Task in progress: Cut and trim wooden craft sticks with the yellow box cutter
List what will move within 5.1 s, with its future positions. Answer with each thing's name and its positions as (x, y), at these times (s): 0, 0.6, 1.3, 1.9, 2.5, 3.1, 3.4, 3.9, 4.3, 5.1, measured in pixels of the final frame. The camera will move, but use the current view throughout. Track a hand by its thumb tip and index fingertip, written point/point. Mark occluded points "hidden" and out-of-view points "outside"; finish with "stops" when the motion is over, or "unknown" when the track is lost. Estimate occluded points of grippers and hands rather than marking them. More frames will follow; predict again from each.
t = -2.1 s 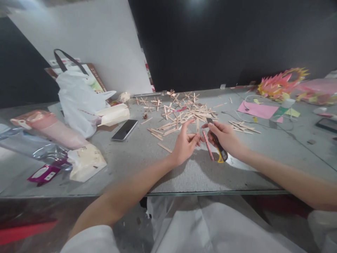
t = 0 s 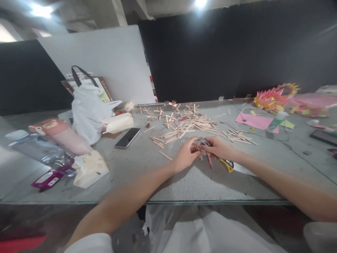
yellow and black box cutter: (218, 155) hidden hidden (237, 146) stops
pink pencil: (209, 157) (209, 157) (202, 150) (204, 141) (210, 145) (208, 147) stops
left hand: (190, 152)/(187, 140) (184, 152)/(180, 143) (185, 158)/(179, 149) (184, 160)/(180, 149) (182, 161)/(180, 146) stops
right hand: (184, 146)/(190, 151) (196, 139)/(195, 135) (193, 142)/(191, 143) (184, 143)/(185, 146) (187, 145)/(185, 145) (184, 151)/(183, 151) stops

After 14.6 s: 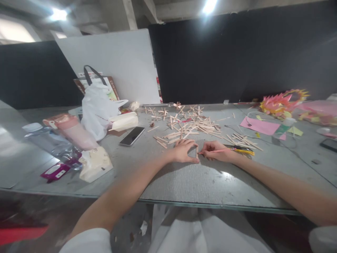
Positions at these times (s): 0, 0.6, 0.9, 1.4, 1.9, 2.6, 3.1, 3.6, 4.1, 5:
yellow and black box cutter: (243, 150) (243, 150) (243, 150) (233, 145) (224, 141) (208, 147) (207, 147) (207, 146) (206, 147) (203, 149)
pink pencil: (213, 151) (215, 147) (217, 148) (201, 161) stops
wooden craft stick: (197, 153) (196, 153) (199, 148) (189, 137) stops
left hand: (185, 164)/(183, 148) (184, 164)/(183, 148) (186, 161)/(186, 141) (182, 147)/(177, 130) (178, 142)/(171, 128) (179, 141)/(174, 126) (179, 142)/(173, 129) (180, 142)/(174, 128) (182, 142)/(175, 134) (175, 146)/(177, 134)
right hand: (187, 155)/(189, 155) (189, 146)/(189, 145) (190, 144)/(190, 144) (198, 146)/(194, 142) (204, 143)/(208, 143) (189, 150)/(185, 145) (190, 150)/(184, 143) (191, 149)/(185, 142) (191, 150)/(186, 141) (191, 157)/(184, 144)

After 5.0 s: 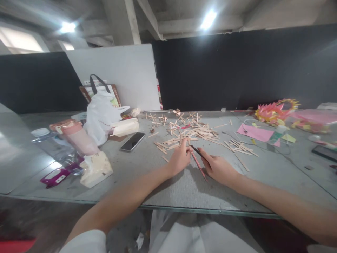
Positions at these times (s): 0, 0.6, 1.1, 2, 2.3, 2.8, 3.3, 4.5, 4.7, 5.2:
left hand: (174, 152)/(176, 140) (176, 150)/(177, 140) (175, 150)/(176, 141) (175, 151)/(176, 142) (175, 151)/(176, 141) (177, 150)/(176, 140) (181, 146)/(174, 136) unknown

